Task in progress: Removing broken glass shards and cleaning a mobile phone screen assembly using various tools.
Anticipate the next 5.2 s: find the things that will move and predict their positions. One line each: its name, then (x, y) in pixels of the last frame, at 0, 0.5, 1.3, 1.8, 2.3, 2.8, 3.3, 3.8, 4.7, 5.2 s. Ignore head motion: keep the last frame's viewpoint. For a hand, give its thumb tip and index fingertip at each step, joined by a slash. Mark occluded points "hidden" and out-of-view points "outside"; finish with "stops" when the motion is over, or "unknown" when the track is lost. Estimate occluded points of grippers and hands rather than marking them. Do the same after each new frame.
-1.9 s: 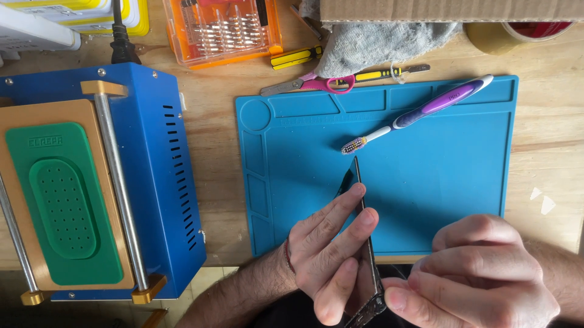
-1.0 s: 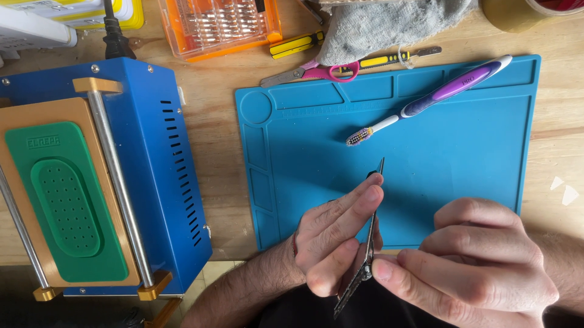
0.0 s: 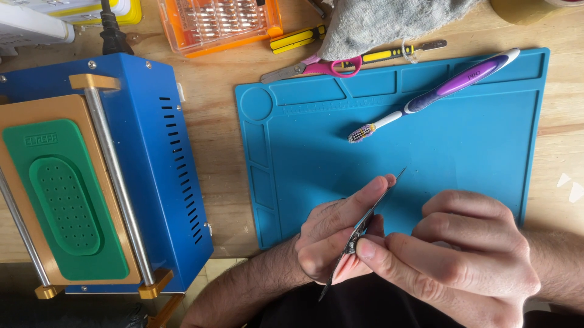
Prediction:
cracked phone screen assembly: (358, 237) (354, 236) (359, 223) (352, 208) (348, 229) (341, 207) (373, 231) (362, 243) (362, 235) (370, 250)
left hand: (378, 226)/(377, 237) (381, 223)/(354, 220) (381, 222)/(392, 189) (367, 206)/(367, 166) (363, 218)/(382, 180) (353, 194)/(382, 183) (383, 222)/(402, 198) (404, 240)/(395, 215) (400, 227)/(388, 209) (386, 246)/(419, 232)
right hand: (376, 245)/(367, 241) (370, 235)/(383, 224) (388, 164)/(388, 168) (372, 159)/(382, 152) (373, 151)/(378, 146) (382, 159)/(385, 151) (413, 203)/(425, 190) (440, 228)/(455, 237) (430, 224)/(454, 236) (414, 184)/(407, 176)

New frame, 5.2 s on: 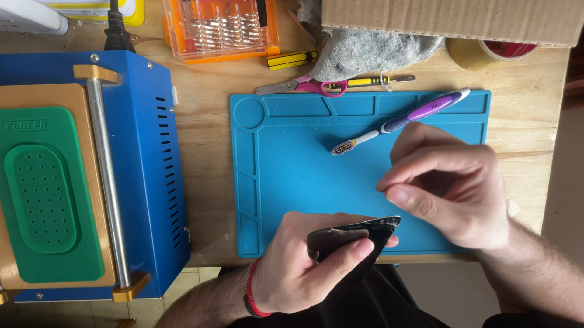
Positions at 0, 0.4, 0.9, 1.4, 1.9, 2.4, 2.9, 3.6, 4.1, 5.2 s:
cracked phone screen assembly: (351, 251) (343, 240) (335, 213) (322, 208) (326, 210) (331, 224) (329, 214) (329, 208) (345, 217) (334, 244)
left hand: (366, 244)/(393, 235) (366, 220)/(390, 219) (347, 186)/(348, 188) (332, 176)/(326, 190) (335, 195)/(347, 182) (342, 195)/(357, 185) (333, 192)/(340, 182) (338, 194)/(351, 181) (344, 210)/(355, 196) (360, 297)/(373, 289)
right hand: (389, 193)/(382, 187) (380, 193)/(373, 187) (369, 174)/(366, 170) (356, 170)/(354, 161) (365, 185)/(369, 172) (377, 184)/(373, 173) (372, 171)/(373, 162) (368, 184)/(376, 173) (373, 203)/(381, 207) (419, 266)/(416, 293)

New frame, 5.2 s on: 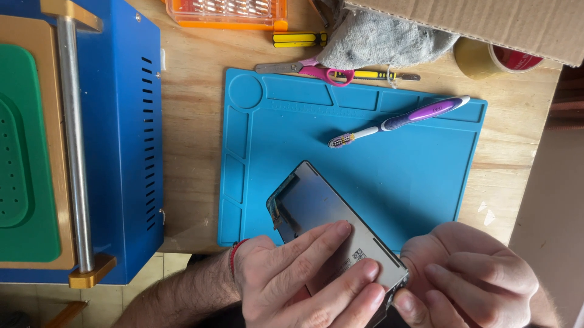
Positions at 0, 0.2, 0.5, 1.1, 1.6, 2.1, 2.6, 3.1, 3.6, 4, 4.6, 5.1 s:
cracked phone screen assembly: (333, 237) (331, 230) (307, 209) (330, 230) (343, 238) (356, 243) (354, 229) (352, 218) (351, 206) (343, 202) (353, 193) (343, 192)
left hand: (364, 294)/(378, 286) (360, 296)/(375, 286) (369, 287)/(368, 268) (351, 272)/(372, 268) (364, 268)/(366, 264) (366, 247)/(362, 233) (367, 223)/(362, 216) (363, 209)/(359, 206) (378, 216)/(377, 218) (380, 220)/(385, 219) (376, 197)/(383, 181) (374, 150)/(363, 164)
right hand: (414, 265)/(409, 292) (413, 267)/(411, 293) (405, 253)/(420, 282) (408, 248)/(413, 280) (411, 230)/(413, 269) (410, 224)/(420, 240) (382, 222)/(404, 224) (377, 216)/(393, 218) (388, 224)/(421, 217) (392, 222)/(411, 204) (397, 186)/(407, 174) (397, 142)/(400, 150)

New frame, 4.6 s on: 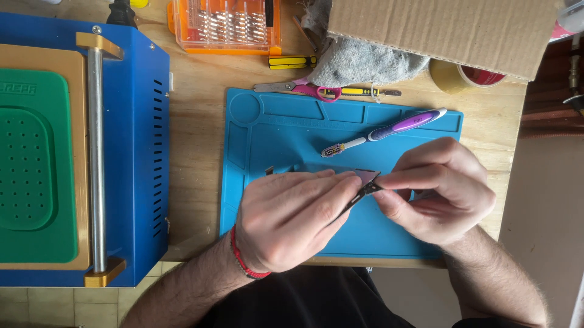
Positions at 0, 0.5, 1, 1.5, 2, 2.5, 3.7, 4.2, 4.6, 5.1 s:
cracked phone screen assembly: (336, 193) (329, 196) (321, 192) (322, 196) (321, 191) (319, 188) (327, 196) (328, 196) (333, 186) (335, 194)
left hand: (352, 194)/(358, 179) (354, 156)/(345, 169) (343, 149)/(339, 162) (348, 159)/(337, 175) (343, 149)/(341, 155) (328, 135)/(328, 140) (348, 149)/(348, 163) (344, 147)/(350, 149) (356, 163)/(349, 161) (354, 161)/(354, 158)
right hand: (377, 188)/(385, 177) (376, 150)/(379, 157) (361, 148)/(367, 150) (370, 150)/(374, 155) (357, 149)/(367, 153) (353, 137)/(352, 146) (362, 133)/(362, 143) (376, 125)/(361, 140) (373, 140)/(371, 140) (365, 144)/(370, 144)

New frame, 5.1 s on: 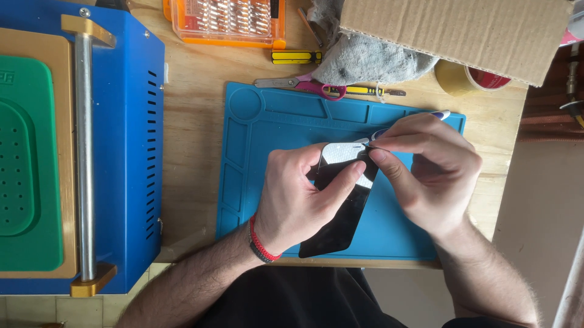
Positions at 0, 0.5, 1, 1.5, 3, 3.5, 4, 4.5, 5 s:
cracked phone screen assembly: (339, 198) (339, 200) (338, 197) (335, 196) (348, 192) (340, 185) (334, 181) (338, 187) (353, 212)
left hand: (362, 165)/(361, 161) (362, 165)/(360, 168) (355, 158)/(356, 158) (352, 157)/(335, 181) (358, 178)/(345, 175) (357, 153)/(347, 157) (345, 141)/(341, 147) (353, 150)/(343, 162) (384, 268)/(387, 269)
right hand: (372, 147)/(377, 147) (388, 145)/(376, 155) (426, 139)/(400, 103) (385, 135)/(382, 130) (415, 170)/(413, 167) (381, 137)/(384, 142) (375, 138)/(375, 142) (389, 142)/(383, 150) (453, 182)/(448, 181)

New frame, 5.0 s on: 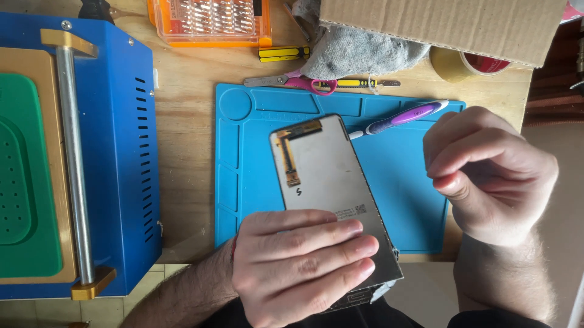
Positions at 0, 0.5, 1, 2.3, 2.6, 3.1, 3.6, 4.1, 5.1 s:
cracked phone screen assembly: (334, 210) (301, 194) (299, 184) (313, 178) (327, 160) (306, 151) (281, 137) (279, 133) (293, 136)
left hand: (364, 265)/(370, 266) (345, 268)/(354, 263) (339, 266)/(352, 246) (332, 269)/(345, 260) (346, 240)/(349, 225) (307, 176)/(317, 151) (303, 145)/(284, 126) (299, 140)/(283, 125) (308, 147)/(286, 120)
right hand: (438, 174)/(436, 173) (386, 244)/(378, 243) (373, 224)/(386, 230) (365, 248)/(357, 239) (377, 220)/(372, 225) (351, 199)/(357, 203) (334, 171)/(335, 176) (334, 165)/(336, 170) (334, 168)/(335, 167)

